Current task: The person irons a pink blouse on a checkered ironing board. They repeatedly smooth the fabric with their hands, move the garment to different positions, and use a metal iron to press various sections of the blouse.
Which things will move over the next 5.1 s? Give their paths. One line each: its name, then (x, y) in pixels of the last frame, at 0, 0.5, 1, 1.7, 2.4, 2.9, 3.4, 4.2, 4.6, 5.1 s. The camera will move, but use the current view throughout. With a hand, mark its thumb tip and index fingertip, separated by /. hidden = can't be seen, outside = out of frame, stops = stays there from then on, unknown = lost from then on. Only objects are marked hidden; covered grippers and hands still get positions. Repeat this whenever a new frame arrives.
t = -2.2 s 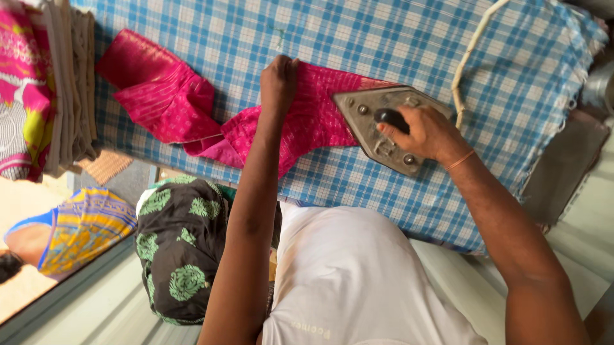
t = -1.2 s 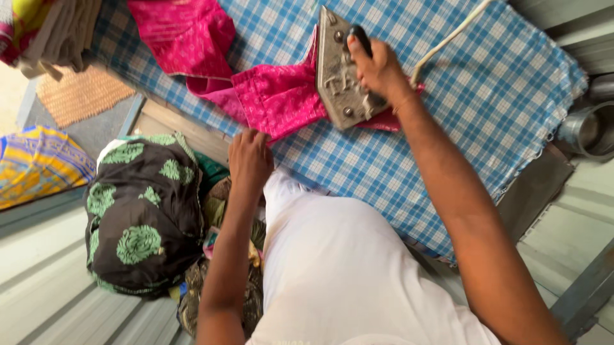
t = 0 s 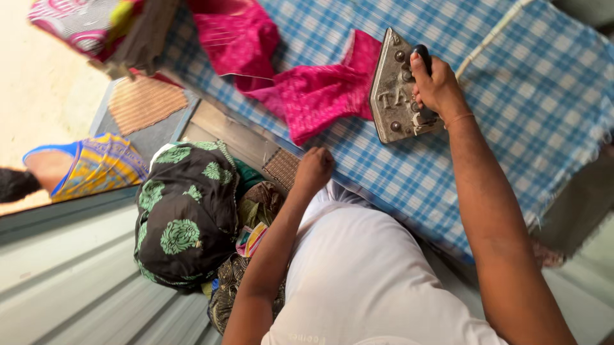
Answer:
pink blouse: (288, 94) (322, 78) (331, 72) (345, 43) (337, 51) (323, 53) (334, 54) (322, 51) stops
metal iron with black handle: (405, 91) (508, 162) (531, 158) (531, 158) (493, 157) (425, 109) (407, 83) (406, 76) (462, 123) (479, 144)
left hand: (330, 161)/(328, 161) (383, 53)/(377, 39) (374, 91)/(381, 84) (359, 111)/(366, 104) (351, 115)/(340, 99) (345, 121)/(353, 107) (342, 127)/(347, 102) (313, 146)/(315, 136) (306, 151)/(307, 140) (240, 67)/(242, 74)
right hand: (413, 56)/(415, 76) (545, 148)/(529, 162) (469, 93)/(478, 74) (474, 129)/(475, 112) (503, 152)/(500, 149) (424, 89)/(428, 101) (439, 52)/(421, 71) (411, 45)/(405, 61) (481, 106)/(472, 125) (386, 134)/(390, 125)

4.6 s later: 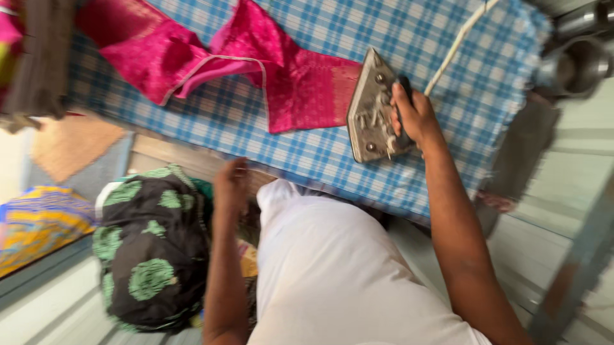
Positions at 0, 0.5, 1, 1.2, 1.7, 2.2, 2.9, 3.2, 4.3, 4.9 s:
pink blouse: (230, 59) (230, 59) (275, 84) (281, 79) (267, 92) (246, 104) (273, 96) (268, 98) (262, 66) (320, 80)
metal iron with black handle: (379, 110) (414, 127) stops
left hand: (246, 168)/(244, 156) (150, 98)/(157, 103) (86, 54)/(83, 44) (138, 73)/(134, 68) (168, 104)/(166, 106) (152, 106)/(157, 109) (226, 141)/(231, 141) (221, 135)/(226, 137) (255, 153)/(237, 134) (265, 144)/(262, 137)
right hand: (395, 87)/(393, 106) (319, 132)/(321, 122) outside (316, 40)/(321, 17) (352, 53)/(379, 42) (327, 94)/(315, 90) (339, 64)/(342, 70) (329, 59)/(330, 64) unknown

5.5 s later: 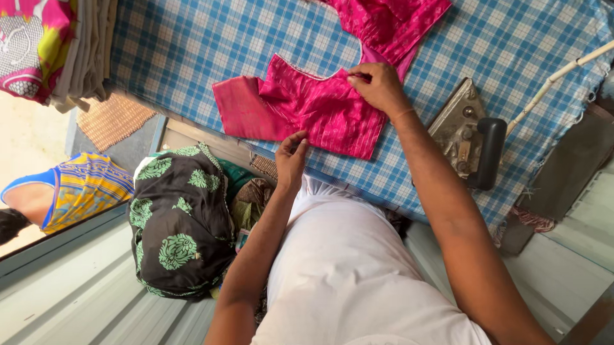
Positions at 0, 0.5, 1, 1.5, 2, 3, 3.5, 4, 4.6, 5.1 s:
pink blouse: (350, 88) (368, 71) (375, 80) (367, 84) (355, 88) (352, 73) (362, 69) (360, 80) stops
metal iron with black handle: (465, 139) (465, 139) (465, 139) (465, 139) (410, 152) (330, 121) (311, 105) (284, 97) (336, 132) (377, 130)
left hand: (305, 142)/(305, 134) (291, 105)/(284, 104) (324, 80)/(321, 69) (330, 126)/(327, 120) (270, 150)/(266, 136) (263, 73)/(251, 69) (268, 93)/(260, 101) (222, 141)/(220, 145) (294, 99)/(297, 88) (326, 104)/(311, 77)
right hand: (348, 76)/(352, 74) (313, 116)/(324, 78) (331, 115)/(348, 80) (477, 140)/(507, 129) (415, 146)/(420, 144) (322, 112)/(341, 113) (297, 92)/(317, 90) (267, 64)/(284, 76) (326, 109)/(329, 99) (375, 115)/(378, 127)

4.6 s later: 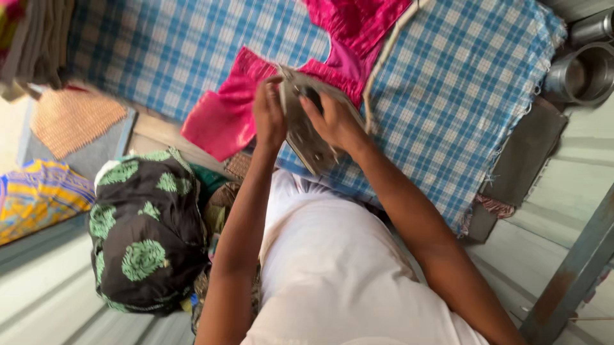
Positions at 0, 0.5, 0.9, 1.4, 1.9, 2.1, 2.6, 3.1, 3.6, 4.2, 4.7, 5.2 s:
pink blouse: (336, 69) (336, 69) (336, 69) (336, 69) (336, 69) (336, 69) (349, 68) (306, 90) (303, 79) (300, 89) (293, 98) (288, 101)
metal iron with black handle: (315, 120) (355, 118) (356, 121) (359, 104) (364, 85) (394, 110) (439, 121) (439, 121) (431, 120) (384, 100) (352, 57) (323, 31)
left hand: (271, 86)/(275, 75) (305, 93)/(290, 65) (304, 91)/(291, 64) (303, 92)/(291, 65) (303, 94)/(292, 67) (296, 93)/(282, 65) (225, 101)/(215, 106) (224, 56)/(221, 41) (324, 95)/(322, 95) (295, 44)/(283, 42) (290, 48)/(288, 40) outside
right hand: (304, 96)/(307, 87) (354, 103)/(358, 116) (355, 102)/(358, 116) (361, 83)/(363, 100) (363, 60)/(364, 79) (398, 85)/(393, 101) (345, 152)/(342, 138) (318, 160)/(315, 145) (449, 100)/(444, 119) (375, 89)/(386, 88) (345, 33)/(360, 42) (318, 18)/(337, 32)

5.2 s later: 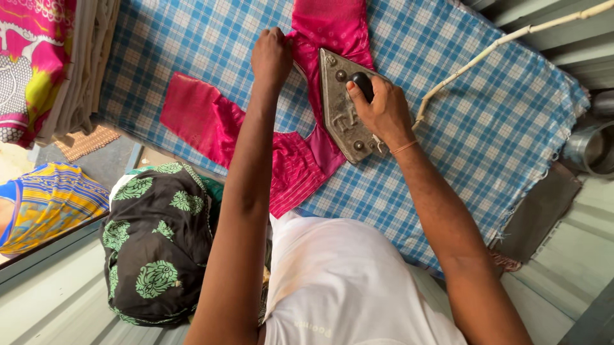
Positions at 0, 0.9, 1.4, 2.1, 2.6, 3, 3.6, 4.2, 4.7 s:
pink blouse: (312, 149) (308, 156) (308, 156) (308, 156) (306, 147) (267, 172) (399, 178) (459, 162) (332, 126)
metal iron with black handle: (355, 103) (312, 80) (303, 91) (397, 137) (451, 181) stops
left hand: (293, 39)/(282, 41) (270, 137)/(270, 136) (262, 235)/(259, 230) (269, 205)/(275, 204) (250, 229)/(249, 214) (62, 197)/(81, 203) (346, 232)/(351, 228) (283, 179)/(278, 171) (261, 195)/(264, 191)
right hand: (349, 86)/(366, 96) (300, 56)/(321, 57) (293, 48)/(303, 64) (411, 109)/(409, 126) (369, 141)/(378, 131) (426, 113)/(425, 113) (442, 237)/(438, 235) outside (423, 125)/(443, 111)

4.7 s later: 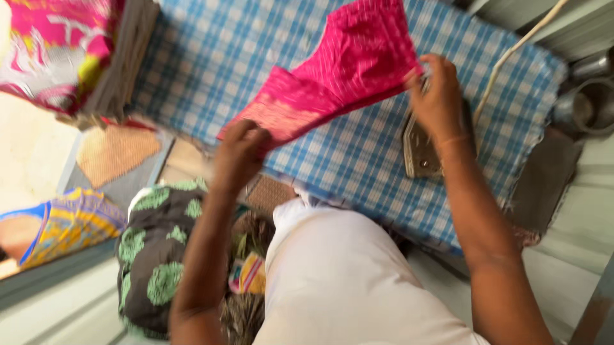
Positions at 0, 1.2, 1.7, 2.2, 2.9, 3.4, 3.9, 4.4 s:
pink blouse: (326, 81) (336, 170) (333, 32) (342, 94) (347, 109) (336, 106) (319, 121) (328, 122)
metal iron with black handle: (427, 144) (427, 144) (427, 144) (427, 144) (440, 128) (343, 143) (336, 109) (352, 115)
left hand: (265, 143)/(267, 137) (300, 167)/(296, 148) (288, 88)/(293, 82) (350, 122)/(344, 107) (316, 168)/(309, 168) (325, 181)/(318, 186) (299, 120)/(303, 119) (306, 122)/(304, 113)
right hand: (405, 71)/(421, 56) (377, 151)/(374, 148) (374, 56)/(368, 52) (364, 137)/(365, 127) (461, 103)/(457, 120) (346, 132)/(350, 147) (339, 90)/(344, 105) (358, 94)/(361, 111)

